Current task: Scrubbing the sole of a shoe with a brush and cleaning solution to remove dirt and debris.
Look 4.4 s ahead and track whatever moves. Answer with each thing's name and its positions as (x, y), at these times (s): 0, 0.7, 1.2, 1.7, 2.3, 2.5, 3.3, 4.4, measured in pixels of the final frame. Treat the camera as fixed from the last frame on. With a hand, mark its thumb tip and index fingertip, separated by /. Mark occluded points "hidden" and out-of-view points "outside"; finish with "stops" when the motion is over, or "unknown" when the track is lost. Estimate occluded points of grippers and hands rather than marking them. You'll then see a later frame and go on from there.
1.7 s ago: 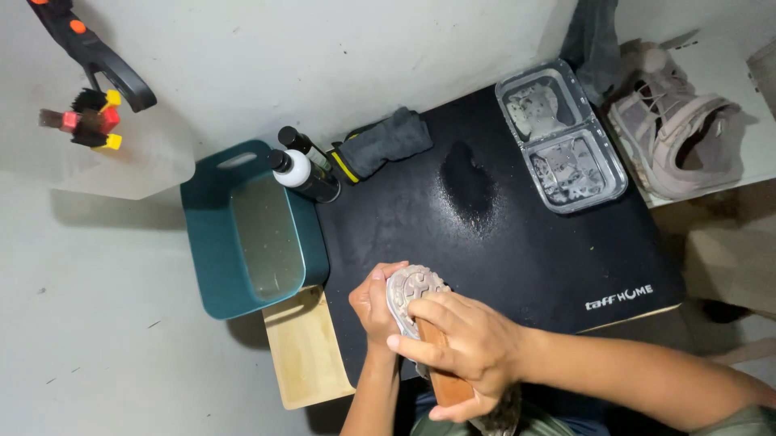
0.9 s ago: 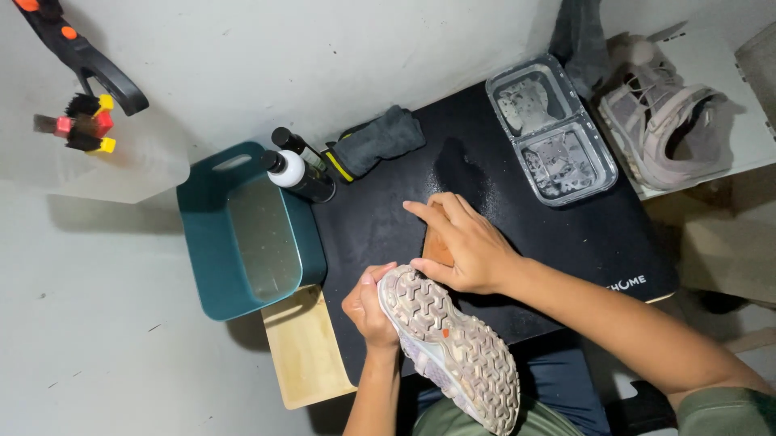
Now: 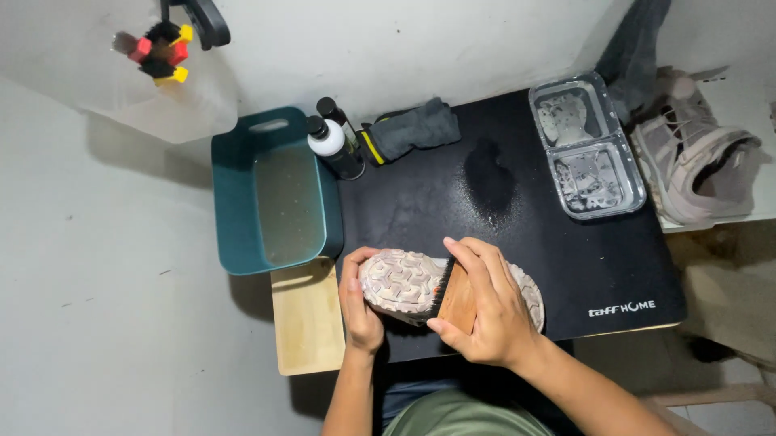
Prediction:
beige sneaker with treaded sole: (446, 292) (441, 307) (441, 314) (452, 291) (458, 284) (447, 305) (463, 277) (464, 284)
wooden scrub brush with black bristles: (456, 294) (384, 278) (399, 258) (390, 308) (401, 343) (399, 242) (400, 342) (409, 266)
left hand: (353, 280)/(376, 256) (413, 326)/(384, 273) (419, 324)/(387, 271) (422, 328)/(387, 268) (414, 309)/(390, 268) (428, 321)/(390, 267) (399, 291)/(395, 262) (426, 313)/(394, 266)
right hand: (432, 321)/(449, 244) (364, 316)/(341, 251) (378, 295)/(355, 233) (374, 339)/(338, 271) (383, 378)/(344, 318) (377, 279)/(362, 228) (381, 376)/(357, 323) (385, 301)/(390, 258)

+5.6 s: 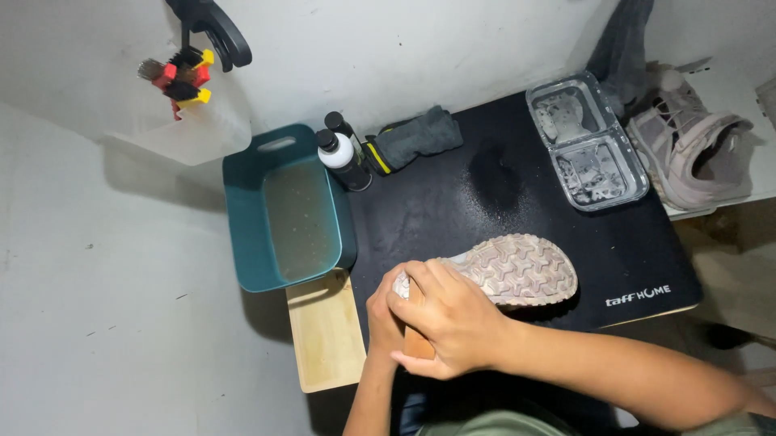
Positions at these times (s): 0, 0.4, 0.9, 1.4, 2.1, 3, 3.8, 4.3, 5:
beige sneaker with treaded sole: (485, 274) (485, 271) (483, 275) (484, 279) (487, 298) (484, 286) (484, 274) stops
wooden scrub brush with black bristles: (418, 325) (415, 311) (405, 339) (417, 366) (485, 282) (557, 290) (606, 168) (597, 163) (645, 138)
left hand: (422, 294)/(411, 265) (419, 291)/(404, 263) (418, 295)/(407, 272) (418, 298)/(409, 282) (441, 315)/(418, 294) (446, 323)/(423, 290) (446, 321)/(416, 281) stops
right hand: (391, 339)/(399, 292) (388, 331)/(395, 277) (375, 349)/(393, 296) (387, 384)/(396, 324) (439, 295)/(458, 260) (558, 318)/(572, 242) (578, 191)/(601, 138) (567, 191)/(582, 147) (687, 122)/(624, 125)

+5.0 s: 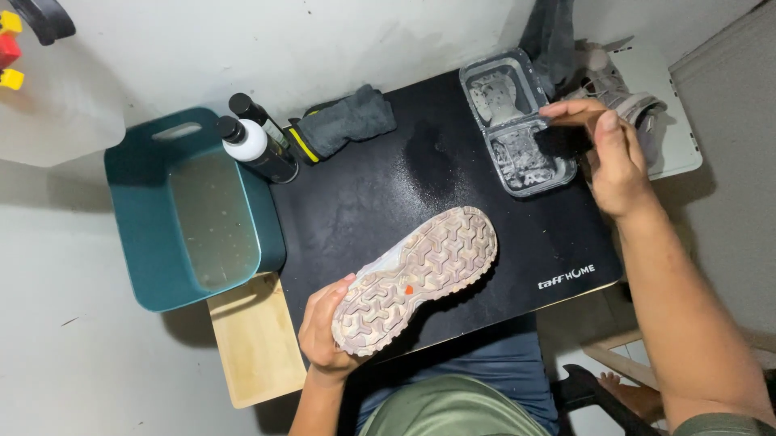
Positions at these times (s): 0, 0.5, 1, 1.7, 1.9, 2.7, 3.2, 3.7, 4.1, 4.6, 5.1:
wooden scrub brush with black bristles: (570, 130) (565, 135) (553, 144) (547, 151) (551, 152) (548, 155) (444, 267) (396, 293) (404, 292) (443, 222) (450, 204)
left hand: (376, 328)/(341, 290) (378, 330)/(342, 289) (376, 331)/(341, 289) (372, 325)/(339, 288) (369, 326)/(338, 288) (372, 332)/(337, 292) (391, 320)/(358, 294) (378, 313)/(351, 288) (386, 320)/(357, 292) (407, 322)/(359, 295) (406, 320)/(363, 294)
right hand: (608, 114)/(550, 114) (602, 115)/(545, 117) (568, 131)/(537, 125) (550, 140)/(546, 126) (553, 139)/(549, 127) (539, 143)/(555, 133) (417, 280)/(435, 238) (372, 308)/(391, 261) (376, 307)/(394, 259) (405, 251)/(431, 217) (409, 223)/(441, 201)

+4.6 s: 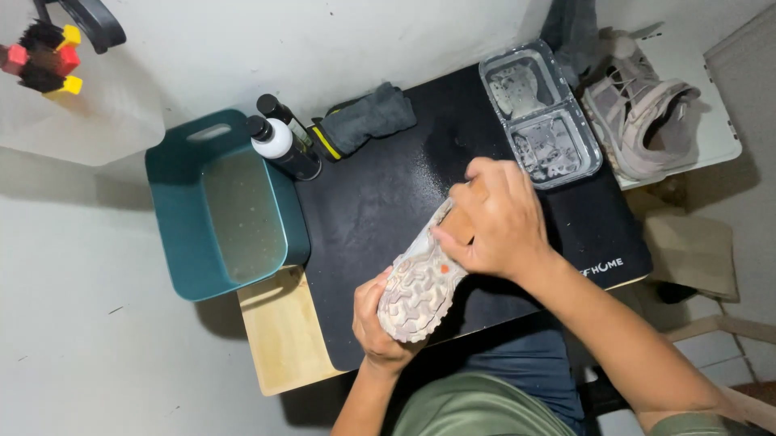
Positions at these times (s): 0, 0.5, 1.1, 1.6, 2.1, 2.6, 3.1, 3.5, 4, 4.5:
beige sneaker with treaded sole: (443, 260) (446, 260) (454, 261) (447, 259) (450, 264) (445, 261) (426, 264) (351, 309) (373, 287) (378, 283)
wooden scrub brush with black bristles: (464, 214) (471, 197) (428, 319) (464, 225) (474, 221) (436, 271) (407, 340) (346, 355) (407, 261) (407, 263)
left hand: (430, 313)/(383, 286) (429, 311)/(386, 285) (423, 307)/(388, 288) (434, 311)/(389, 290) (432, 309)/(387, 289) (429, 309)/(380, 291) (412, 307)/(360, 294) (362, 336)/(313, 329) (382, 351)/(327, 328) (373, 337)/(333, 323)
right hand: (427, 244)/(453, 210) (430, 216)/(462, 194) (402, 330)/(414, 283) (433, 249)/(455, 218) (433, 244)/(456, 213) (412, 290)/(434, 252) (378, 361)/(391, 311) (318, 407)/(326, 339) (378, 294)/(389, 256) (372, 293)/(399, 264)

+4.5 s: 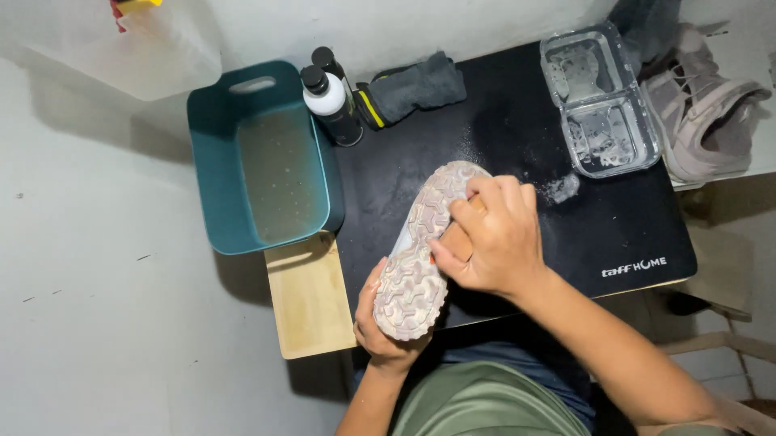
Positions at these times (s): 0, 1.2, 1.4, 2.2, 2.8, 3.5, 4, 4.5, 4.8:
beige sneaker with treaded sole: (429, 248) (443, 243) (444, 242) (441, 237) (439, 232) (435, 234) (431, 233) (435, 235) (438, 237)
wooden scrub brush with black bristles: (462, 230) (499, 208) (500, 217) (469, 245) (423, 292) (462, 237) (462, 238) (468, 241) (473, 245)
left hand: (422, 303)/(379, 286) (433, 286)/(394, 287) (436, 285)/(395, 285) (433, 289)/(389, 281) (425, 277)/(387, 279) (444, 313)/(408, 306) (427, 301)/(400, 291) (444, 321)/(388, 294) (449, 322)/(397, 303)
right hand: (422, 259)/(453, 231) (485, 211)/(495, 189) (479, 226)/(489, 202) (441, 278)/(450, 244) (399, 315)/(413, 281) (434, 247)/(451, 226) (431, 251)/(451, 228) (441, 254)/(458, 228) (451, 256)/(466, 230)

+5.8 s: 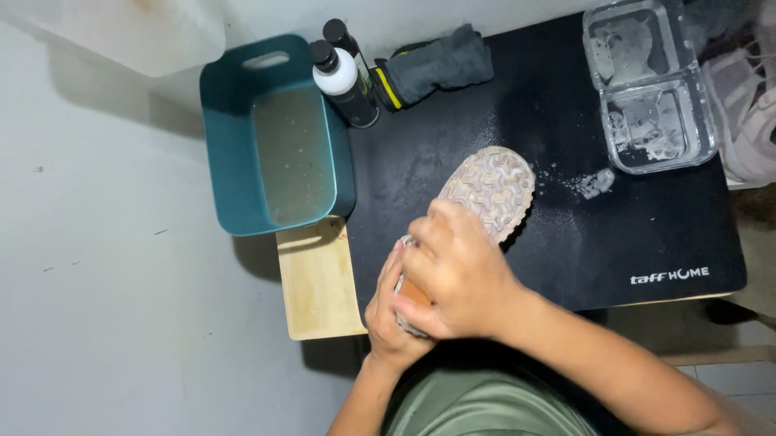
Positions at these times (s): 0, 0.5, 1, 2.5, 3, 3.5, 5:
wooden scrub brush with black bristles: (424, 276) (408, 344) (425, 337) (438, 292) (434, 347) (463, 288) (485, 268)
left hand: (443, 300)/(404, 256) (427, 287)/(403, 254) (418, 289)/(406, 251) (447, 289)/(408, 250) (424, 285)/(409, 250) (448, 291)/(410, 253) (454, 296)/(414, 253)
right hand: (396, 300)/(415, 265) (381, 361)/(397, 321) (405, 365)/(420, 334) (410, 303)/(430, 269) (410, 362)/(419, 326) (436, 310)/(450, 281) (450, 293)/(474, 261)

